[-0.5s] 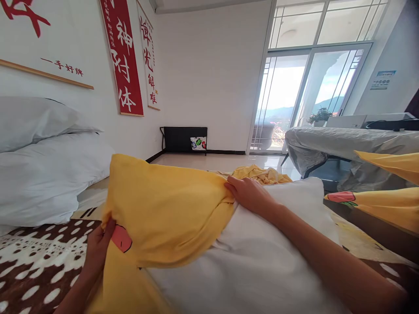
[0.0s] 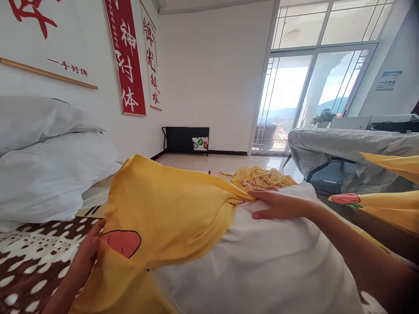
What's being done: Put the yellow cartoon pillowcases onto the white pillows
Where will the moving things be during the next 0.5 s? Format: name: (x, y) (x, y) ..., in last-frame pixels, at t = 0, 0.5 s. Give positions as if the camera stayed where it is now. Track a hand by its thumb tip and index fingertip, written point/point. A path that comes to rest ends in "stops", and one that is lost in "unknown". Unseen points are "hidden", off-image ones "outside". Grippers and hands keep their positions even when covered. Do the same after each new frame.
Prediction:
white pillow: (262, 257) (275, 242)
yellow cartoon pillowcase: (160, 222) (166, 200)
right hand: (250, 212)/(244, 197) (263, 169)/(275, 169)

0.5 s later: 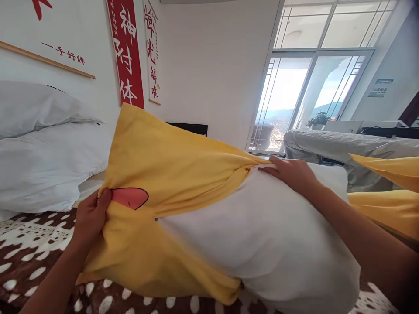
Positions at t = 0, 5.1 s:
white pillow: (268, 231) (224, 274)
yellow cartoon pillowcase: (167, 192) (212, 219)
right hand: (260, 165)/(271, 166) (260, 271)/(253, 259)

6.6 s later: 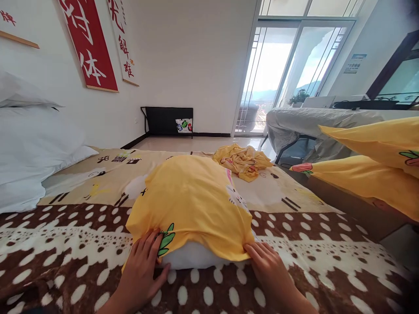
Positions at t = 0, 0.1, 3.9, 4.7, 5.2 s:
white pillow: (193, 256) (194, 255) (189, 189) (188, 206) (188, 202)
yellow cartoon pillowcase: (190, 205) (190, 205) (188, 161) stops
right hand: (252, 252)/(245, 254) (250, 252)/(247, 261) (197, 184)/(195, 190) (195, 194)/(199, 200) (196, 194)/(202, 194)

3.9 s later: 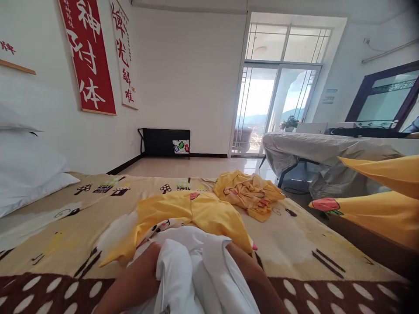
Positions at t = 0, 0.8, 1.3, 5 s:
white pillow: (190, 272) (187, 295) (189, 295) (179, 299)
right hand: (203, 264)/(200, 270) (198, 266)/(204, 278) (200, 265)/(210, 267) (196, 264)/(171, 249)

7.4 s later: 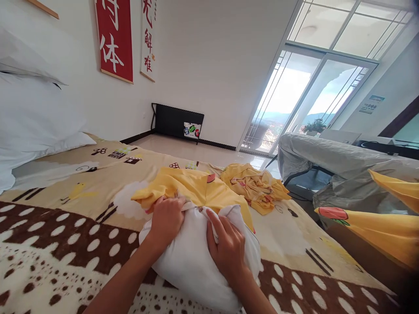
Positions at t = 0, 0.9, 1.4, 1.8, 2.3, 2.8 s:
white pillow: (198, 256) (221, 235) (220, 234) (210, 235) (223, 234) (228, 233)
left hand: (180, 209)/(185, 213) (183, 204)/(188, 206) (186, 207)/(192, 193) (181, 206)/(185, 199) (185, 205)/(181, 211) (184, 205)/(190, 201)
right hand: (211, 229)/(205, 211) (218, 221)/(216, 201) (224, 223)/(209, 207) (208, 221)/(184, 213) (214, 209)/(208, 201) (232, 211)/(226, 202)

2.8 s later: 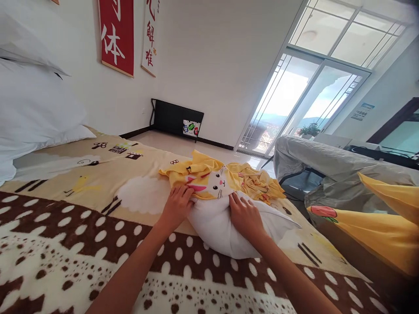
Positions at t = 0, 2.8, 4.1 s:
white pillow: (229, 227) (182, 242) (188, 266)
yellow cartoon pillowcase: (202, 178) hidden (184, 199)
right hand: (234, 206)/(228, 198) (166, 266)/(171, 266) (183, 220)/(180, 216)

